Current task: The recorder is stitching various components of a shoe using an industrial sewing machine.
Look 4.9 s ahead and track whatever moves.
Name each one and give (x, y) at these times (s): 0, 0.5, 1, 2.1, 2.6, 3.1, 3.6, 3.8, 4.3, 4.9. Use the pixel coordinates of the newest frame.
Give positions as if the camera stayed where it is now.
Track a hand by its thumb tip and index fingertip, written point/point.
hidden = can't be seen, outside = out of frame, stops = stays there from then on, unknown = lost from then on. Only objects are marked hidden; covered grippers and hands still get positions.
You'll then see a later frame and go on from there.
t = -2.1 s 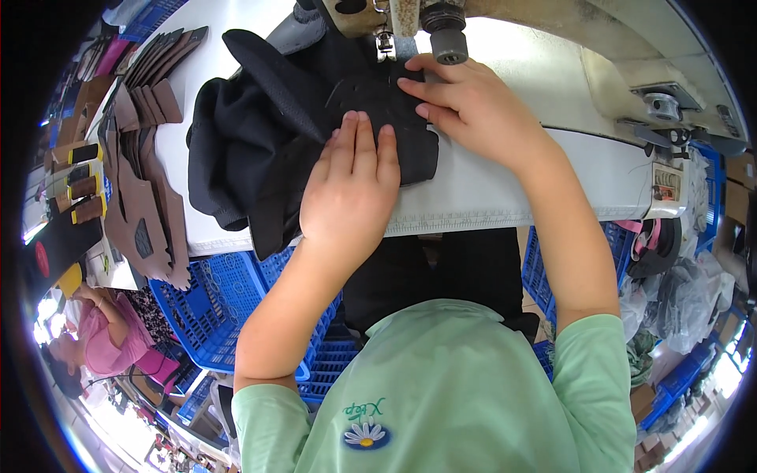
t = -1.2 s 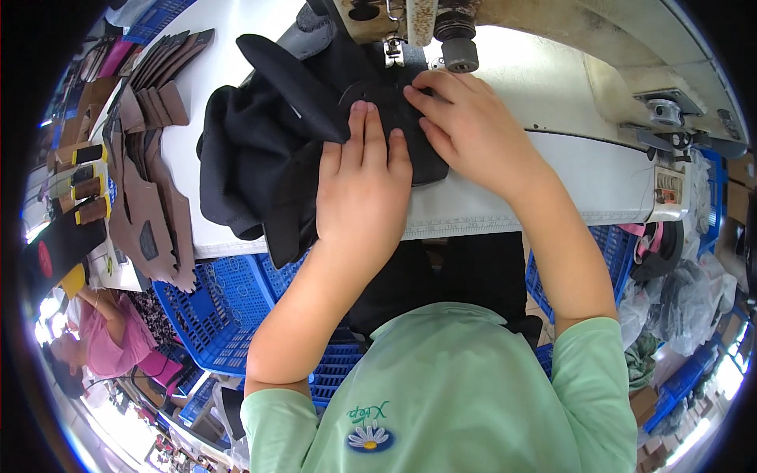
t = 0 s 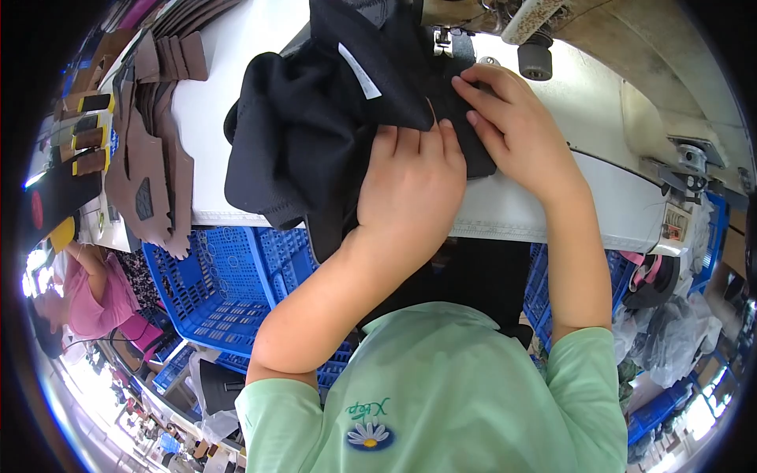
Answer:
black and grey shoe upper: (352, 116) (355, 106) (360, 88) (349, 73) (347, 68) (346, 70) (343, 66) stops
left hand: (433, 171)/(439, 128) (434, 160)/(442, 117) (441, 138)/(444, 95) (421, 123)/(441, 83) (417, 123)/(436, 84) (418, 122)/(437, 85) (419, 122)/(439, 85) (428, 117)/(437, 83) (424, 118)/(434, 82) (416, 120)/(437, 82)
right hand: (474, 114)/(461, 86) (479, 103)/(462, 74) (477, 85)/(467, 60) (467, 72)/(459, 50) (463, 69)/(456, 46) (467, 78)/(460, 55) (471, 75)/(463, 57) stops

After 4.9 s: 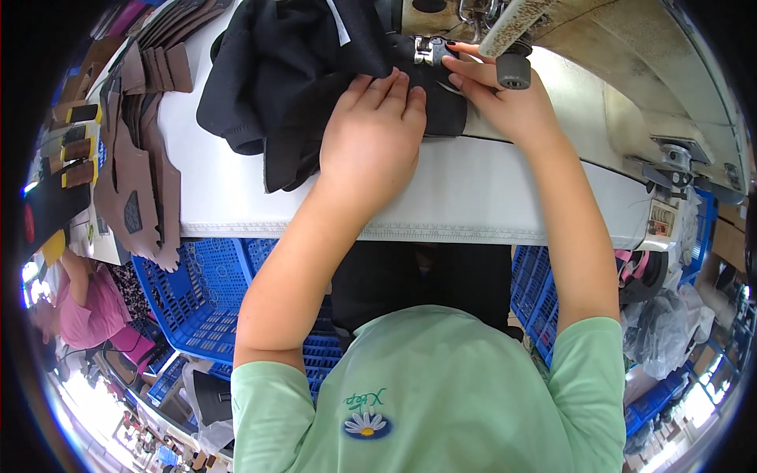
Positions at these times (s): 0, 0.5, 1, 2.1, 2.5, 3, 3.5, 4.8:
black and grey shoe upper: (322, 71) (319, 63) (314, 54) (322, 38) (328, 25) (339, 31) (341, 25) (354, 9)
left hand: (398, 128)/(418, 90) (405, 111)/(415, 79) (387, 111)/(417, 89) (366, 92)/(402, 69) (364, 76)/(399, 57) (402, 98)/(415, 80) (399, 98)/(412, 80) (394, 76)/(405, 64)
right hand: (455, 81)/(446, 62) (458, 77)/(448, 59) (485, 85)/(446, 68) (476, 80)/(441, 63) (485, 82)/(445, 61) (467, 75)/(440, 61) (477, 81)/(440, 61) (483, 83)/(449, 61)

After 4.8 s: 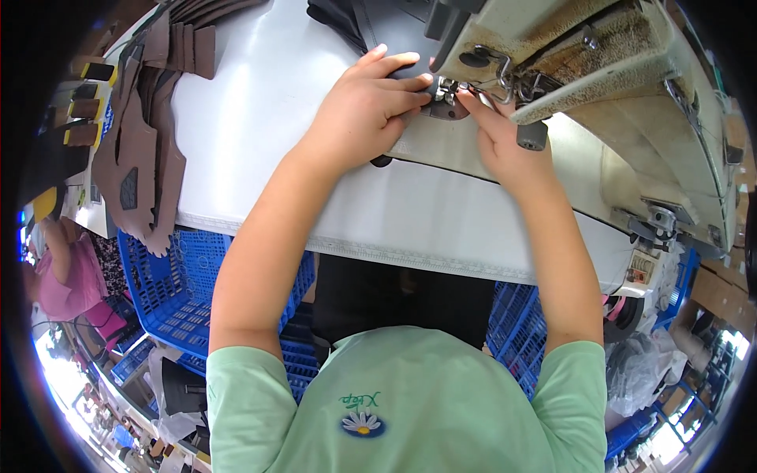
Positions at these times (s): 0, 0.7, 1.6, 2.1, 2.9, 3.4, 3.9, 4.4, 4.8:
black and grey shoe upper: (388, 31) (380, 20) (386, 23) (418, 77) (343, 28) (322, 35) (311, 29) stops
left hand: (413, 105)/(425, 95) (416, 106)/(431, 95) (414, 107)/(427, 96) (392, 99)/(405, 87) (358, 82)/(387, 57) (337, 89)/(372, 51) (340, 84)/(361, 43) (354, 188)/(378, 144) (357, 208)/(362, 164)
right hand: (493, 125)/(466, 98) (480, 120)/(486, 124) (489, 122)/(461, 95) (458, 99)/(453, 94) (522, 239)/(520, 216) (523, 235)/(519, 215) (446, 316)/(433, 302) (384, 283)/(372, 265) (390, 165)/(400, 153)

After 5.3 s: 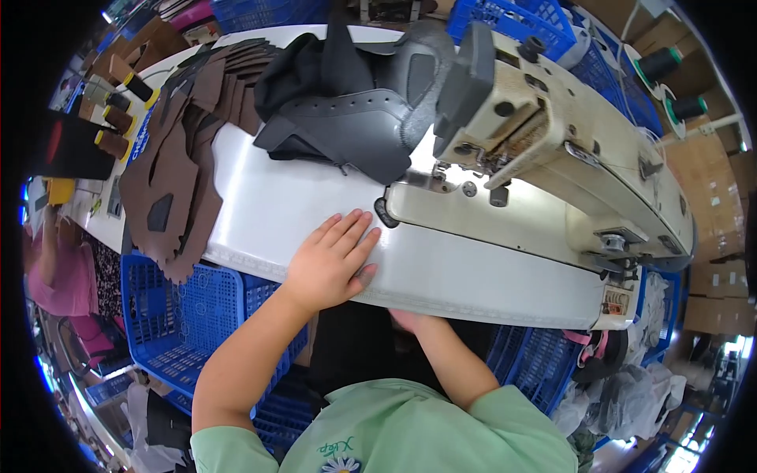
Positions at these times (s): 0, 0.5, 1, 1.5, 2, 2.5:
right hand: (366, 308)/(361, 293) (693, 225)/(685, 224) (694, 254)/(686, 239) (683, 264)/(679, 251) (682, 253)/(679, 252) (404, 352)/(392, 336)

